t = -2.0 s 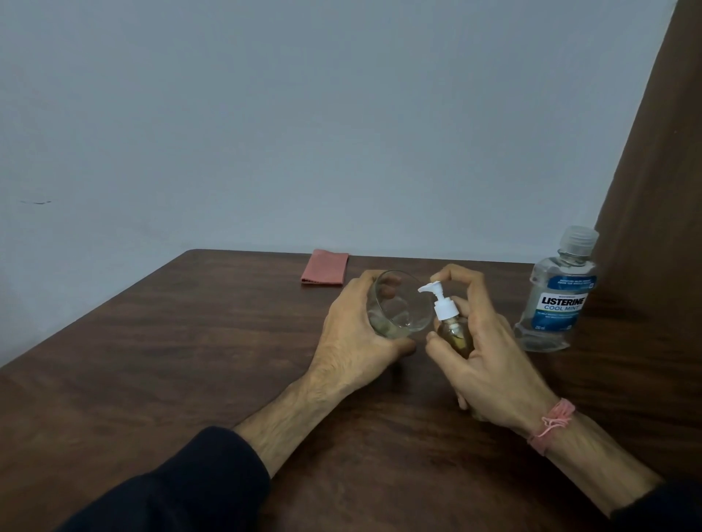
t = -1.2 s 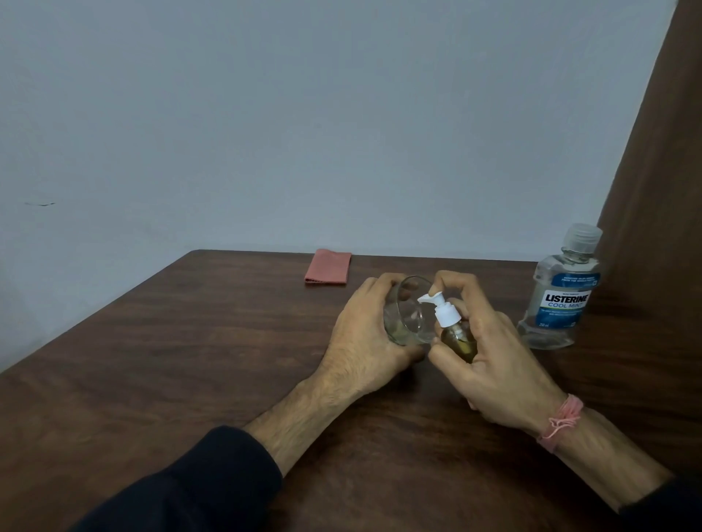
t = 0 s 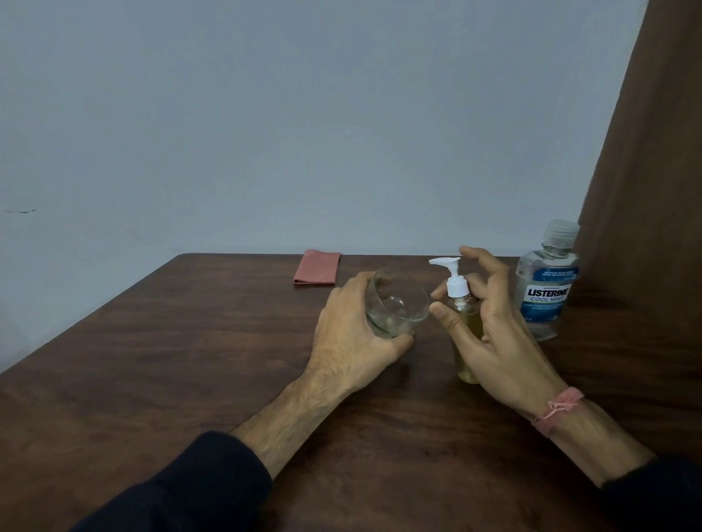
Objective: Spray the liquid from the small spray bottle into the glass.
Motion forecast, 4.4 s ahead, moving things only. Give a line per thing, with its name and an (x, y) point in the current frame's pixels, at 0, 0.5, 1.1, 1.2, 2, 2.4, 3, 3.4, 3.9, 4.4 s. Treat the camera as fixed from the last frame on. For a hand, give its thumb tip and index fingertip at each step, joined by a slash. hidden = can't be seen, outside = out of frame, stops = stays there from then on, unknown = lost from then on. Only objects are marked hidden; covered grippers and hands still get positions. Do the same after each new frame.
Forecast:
clear drinking glass: (396, 303) (386, 302) (380, 311) (380, 311) (382, 262) (382, 245) stops
small pump bottle of yellow liquid: (464, 318) (463, 310) (461, 304) (461, 304) (461, 304) (461, 304) (461, 304) (458, 299) (452, 258) (445, 233)
left hand: (416, 335)/(389, 280) (424, 324)/(375, 280) (417, 327)/(351, 263) (391, 328)/(368, 283) (376, 248)/(377, 245) (373, 234)/(372, 235) (441, 346)/(437, 299) (461, 326)/(446, 304) (457, 279)/(442, 266) (448, 255)/(435, 245)
right hand: (436, 307)/(462, 249) (441, 306)/(475, 248) (437, 308)/(474, 239) (439, 304)/(473, 235) (453, 298)/(470, 238) (453, 297)/(468, 243) (451, 296)/(468, 241) (457, 297)/(457, 241) (463, 235)/(458, 217) (446, 213)/(444, 191)

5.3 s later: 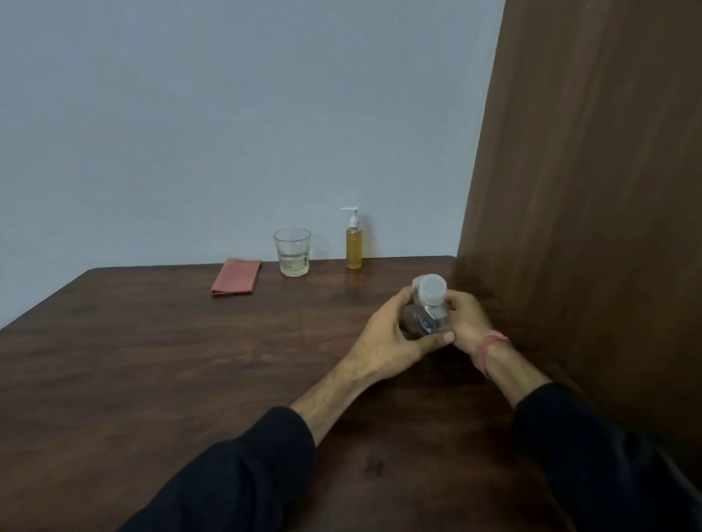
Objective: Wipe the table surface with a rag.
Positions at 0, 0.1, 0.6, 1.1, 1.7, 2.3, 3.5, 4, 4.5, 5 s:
Listerine mouthwash bottle: (430, 308) (423, 304) (432, 293) (417, 266) (408, 232) stops
folded pink rag: (237, 276) (237, 276) (237, 276) (237, 276) (237, 276) (237, 276) (344, 353) (432, 381) (275, 438) (397, 392)
left hand: (451, 341)/(430, 291) (452, 337)/(425, 294) (430, 322)/(411, 290) (409, 290)/(394, 278) (398, 257)/(387, 247) (341, 288)/(332, 285) (335, 361)/(337, 363) (301, 307)/(310, 324) (296, 310)/(307, 325) (301, 314)/(310, 324)
right hand: (434, 320)/(421, 305) (436, 320)/(423, 303) (428, 341)/(423, 307) (422, 302)/(425, 277) (413, 263)/(414, 244) (397, 279)/(400, 267) (335, 368)/(313, 321) (413, 404)/(414, 355) (239, 509)/(272, 433) (364, 425)/(386, 368)

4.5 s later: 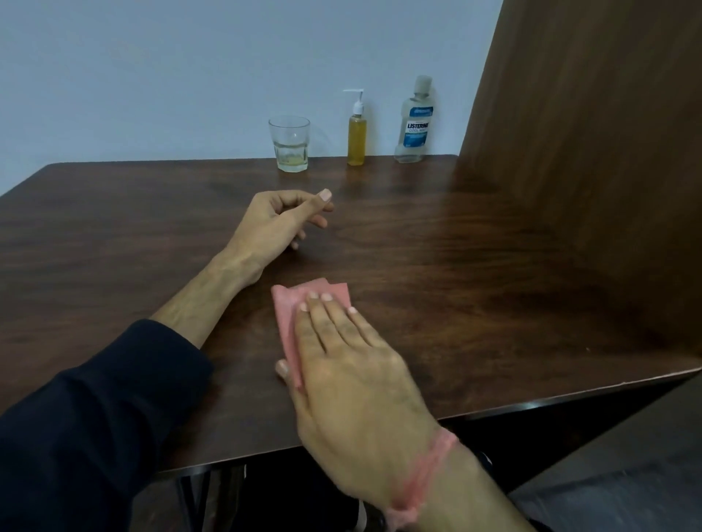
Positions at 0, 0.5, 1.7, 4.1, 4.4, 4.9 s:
folded pink rag: (307, 313) (424, 268) (344, 300) (412, 191) (362, 180) (315, 262)
left hand: (321, 185)/(329, 206) (326, 191)/(332, 206) (320, 180)/(330, 199) (247, 153)/(276, 183) (252, 154)/(280, 185) (283, 190)/(277, 210)
right hand: (295, 359)/(312, 301) (399, 293)/(417, 243) (339, 358)/(326, 298) (388, 184)/(390, 167) (330, 192)/(339, 174) (312, 298)/(291, 255)

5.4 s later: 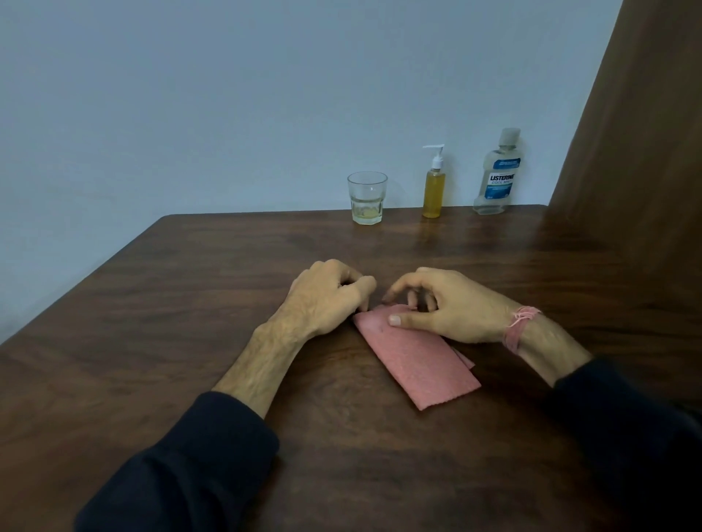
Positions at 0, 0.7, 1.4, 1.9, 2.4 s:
folded pink rag: (417, 358) (408, 351) (411, 342) (322, 243) (319, 227)
left hand: (368, 283)/(368, 307) (375, 314)/(361, 316) (369, 317)/(351, 313) (311, 221)/(301, 215) (309, 210)/(304, 205)
right hand: (389, 318)/(387, 302) (388, 300)/(392, 292) (398, 283)/(398, 283) (396, 286)/(399, 284) (387, 293)/(394, 290)

